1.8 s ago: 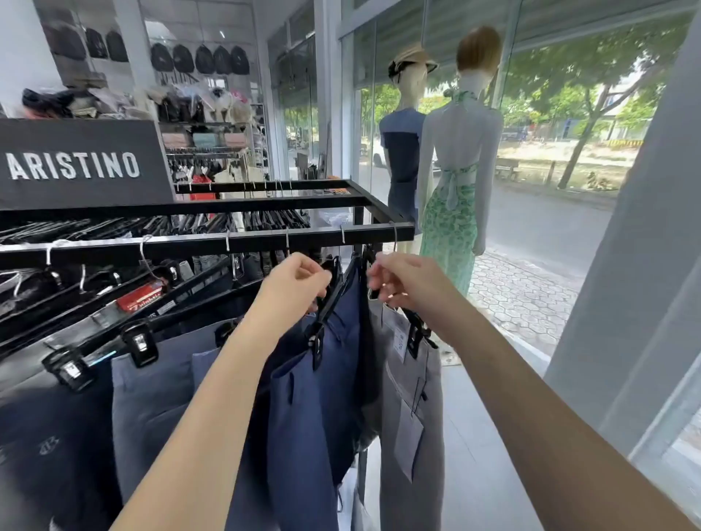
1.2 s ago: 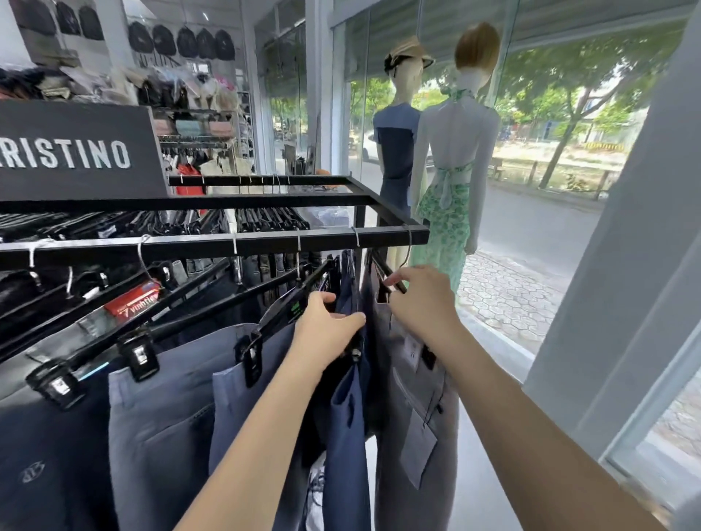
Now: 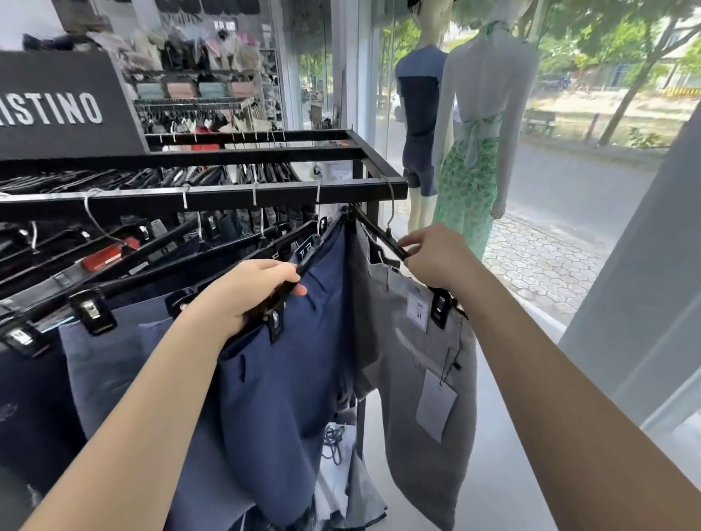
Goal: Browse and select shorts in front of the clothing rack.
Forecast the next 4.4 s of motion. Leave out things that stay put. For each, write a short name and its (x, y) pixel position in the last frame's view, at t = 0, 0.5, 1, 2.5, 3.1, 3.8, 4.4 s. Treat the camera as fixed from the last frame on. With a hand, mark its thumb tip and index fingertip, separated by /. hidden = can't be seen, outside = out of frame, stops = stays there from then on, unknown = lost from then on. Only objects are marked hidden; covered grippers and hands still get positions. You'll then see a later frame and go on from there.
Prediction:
taupe gray shorts on hanger: (416, 367) (420, 411) (458, 402) (405, 406) (381, 356) stops
navy blue shorts on hanger: (290, 378) (354, 389) (364, 377) (347, 359) (235, 488) outside (382, 499)
left hand: (295, 277)/(303, 276) (355, 294)/(363, 278) (263, 300)/(275, 283) (321, 224)/(327, 230) (274, 372)/(252, 385) (141, 376)/(184, 359) (219, 330)/(244, 315)
right hand: (418, 258)/(395, 238) (345, 270)/(347, 254) (372, 270)/(361, 252) (376, 232)/(382, 266) (331, 318)/(311, 284) (301, 430)/(324, 421) (403, 373)/(418, 388)

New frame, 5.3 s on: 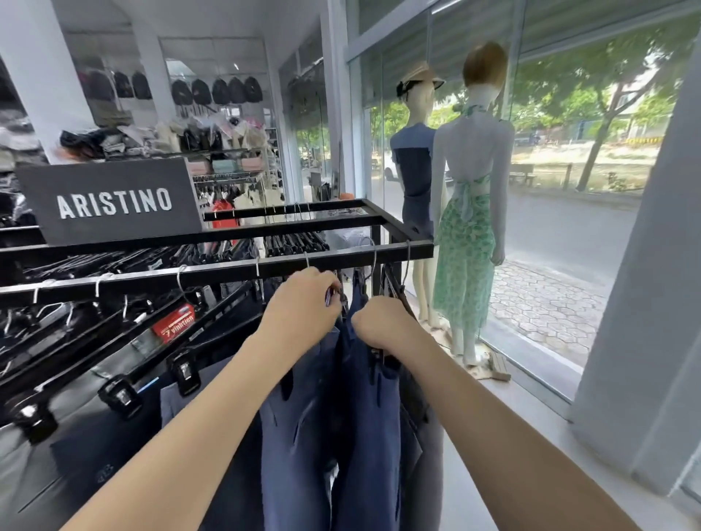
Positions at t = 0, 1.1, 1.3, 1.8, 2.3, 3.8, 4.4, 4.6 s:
navy blue shorts on hanger: (368, 432) (392, 389) (397, 381) (382, 414) (382, 414) (382, 414) (416, 410) (414, 414)
blue-gray shorts on hanger: (298, 422) (314, 414) (314, 414) (311, 424) (351, 419) (292, 430) (324, 458) (300, 503)
slate gray shorts on hanger: (203, 400) (203, 400) (203, 400) (203, 400) (243, 454) (219, 492) stops
left hand: (335, 291)/(338, 283) (375, 263)/(367, 237) (364, 266)/(365, 238) (290, 340)/(302, 339) (252, 364)/(265, 334) (290, 325)/(290, 339) (291, 369)/(297, 376) (260, 415)/(261, 404)
right hand: (372, 325)/(374, 333) (365, 322)/(386, 326) (366, 318)/(362, 299) (324, 318)/(322, 330) (344, 320)/(351, 320) (347, 303)/(350, 305) (359, 321)/(367, 316) (365, 332)/(369, 330)

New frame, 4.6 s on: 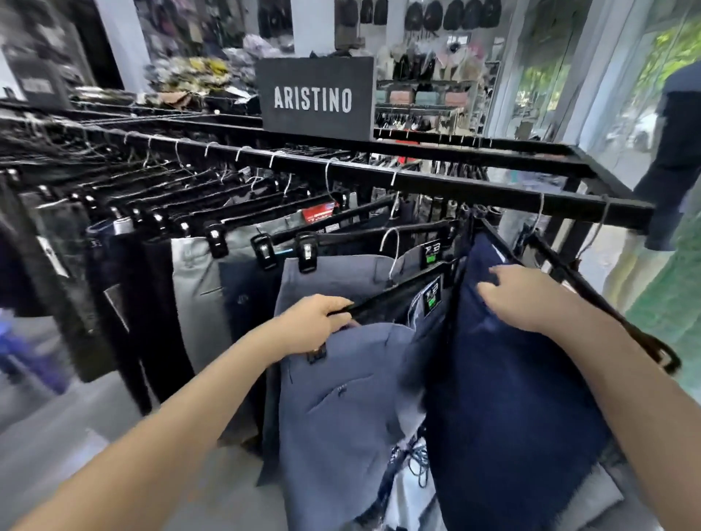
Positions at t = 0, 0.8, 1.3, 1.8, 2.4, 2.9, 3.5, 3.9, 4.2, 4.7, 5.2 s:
navy blue shorts on hanger: (504, 400) (441, 385) stops
blue-gray shorts on hanger: (350, 400) (296, 486) (412, 514) (473, 468) (376, 332) (352, 312) (373, 317) (337, 316) (373, 334) (344, 324) (344, 324)
slate gray shorts on hanger: (318, 285) (318, 285) (318, 285) (318, 285) (346, 323) (348, 324) (348, 324) (339, 327) (325, 328) (340, 358) (388, 371)
left hand: (349, 313)/(356, 306) (229, 366)/(258, 369) (360, 334)/(363, 307) (365, 322)/(374, 310) (368, 239)/(379, 224) (436, 196)/(448, 183) (467, 193)/(480, 161) (387, 224)/(402, 208) (341, 242)/(347, 238) (369, 240)/(384, 255) (325, 257)/(344, 253)
right hand: (488, 287)/(496, 290) (346, 387)/(361, 385) (433, 375)/(434, 395) (462, 323)/(460, 340) (439, 225)/(429, 237) (429, 239)/(426, 246) (444, 244)/(439, 263) (402, 235)/(394, 250) (418, 263)/(417, 273) (368, 225)/(387, 260) (409, 244)/(411, 239)

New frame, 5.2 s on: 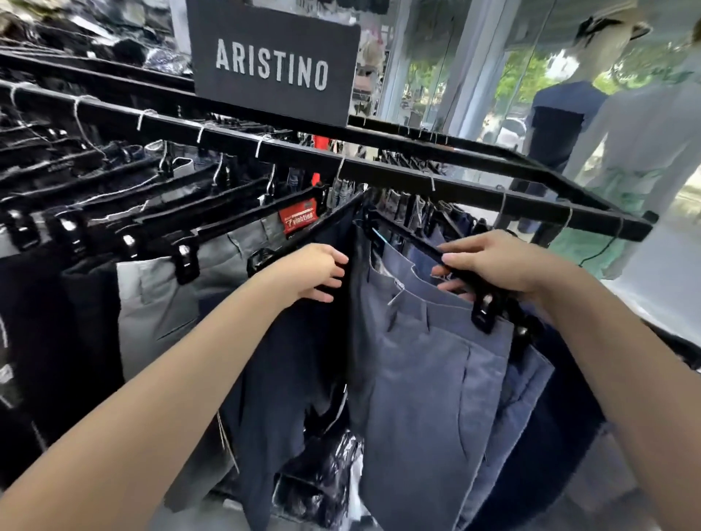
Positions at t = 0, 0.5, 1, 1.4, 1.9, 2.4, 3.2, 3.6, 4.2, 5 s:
blue-gray shorts on hanger: (515, 405) (515, 405) (515, 405) (492, 385) (422, 413) stops
slate gray shorts on hanger: (422, 394) (403, 384) (364, 365) (356, 404) (291, 515) outside outside (362, 417) (376, 385) (385, 383)
left hand: (329, 271)/(348, 265) (384, 245)/(389, 266) (422, 222)/(420, 242) (381, 293)/(389, 302) (291, 430)/(309, 433) (258, 468)/(280, 445) (385, 331)/(389, 350) (383, 303)/(385, 301) (393, 269)/(397, 267) (408, 270)/(394, 263)
right hand: (442, 258)/(434, 250) (428, 251)/(416, 256) (427, 250)/(406, 246) (426, 272)/(420, 263) (381, 402)/(348, 356) (320, 492)/(335, 508) (428, 348)/(412, 364) (407, 283)/(393, 288) (413, 258)/(408, 257) (417, 184)/(415, 162)

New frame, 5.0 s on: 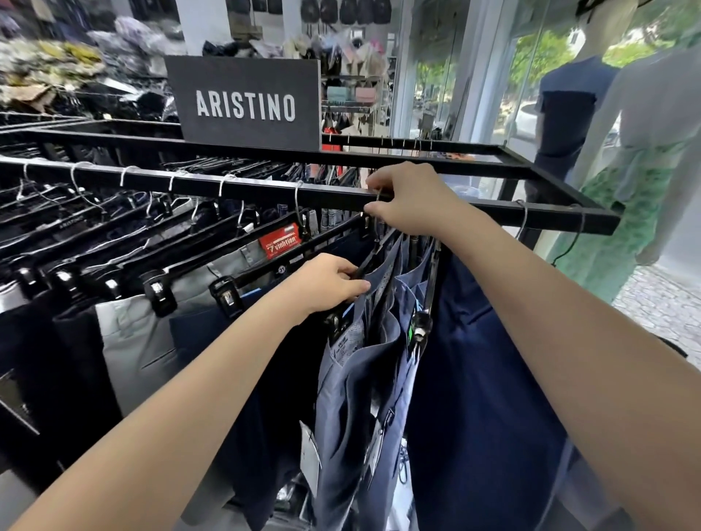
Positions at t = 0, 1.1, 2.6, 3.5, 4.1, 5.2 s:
slate gray shorts on hanger: (350, 400) (339, 418) stops
dark navy shorts on hanger: (268, 405) (273, 378) (224, 378) (190, 374) (244, 375) (207, 380)
light gray shorts with red tag on hanger: (142, 350) (142, 350) (142, 350) (142, 350) (142, 350) (177, 370)
left hand: (370, 286)/(361, 279) (266, 259)/(248, 251) (233, 276)/(249, 269) (251, 264)/(262, 259) (255, 266)/(243, 283) (220, 261)/(211, 277)
right hand: (365, 203)/(366, 182) (367, 266)/(344, 273) (333, 288)/(322, 270) (317, 281)/(320, 255) (338, 288)/(338, 283) (311, 273)/(318, 287)

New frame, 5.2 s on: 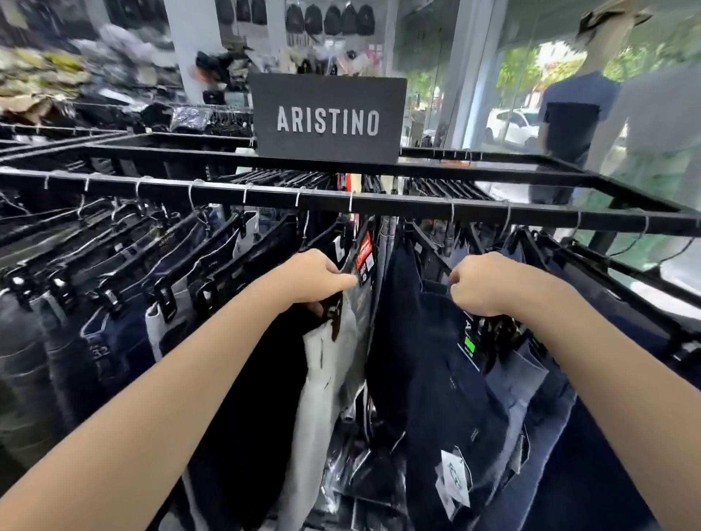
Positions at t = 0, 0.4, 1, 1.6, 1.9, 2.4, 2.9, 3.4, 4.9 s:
dark navy shorts on hanger: (438, 389) (372, 402) (372, 402) (372, 402) (401, 413) (407, 428) (411, 395) hidden hidden
light gray shorts with red tag on hanger: (326, 383) (379, 402) (354, 401) (333, 371) (336, 380) (312, 412) outside outside outside
left hand: (352, 274)/(335, 290) (337, 273)/(354, 285) (342, 277)/(351, 293) (353, 253)/(348, 260) (355, 268)/(357, 276) (335, 307)/(333, 307) (168, 530)/(199, 511) outside outside
right hand: (459, 283)/(456, 296) (377, 285)/(383, 269) (359, 271)/(371, 282) (394, 260)/(385, 283) (406, 279)/(396, 291) (405, 305)/(396, 295) (267, 488)/(261, 441) outside outside

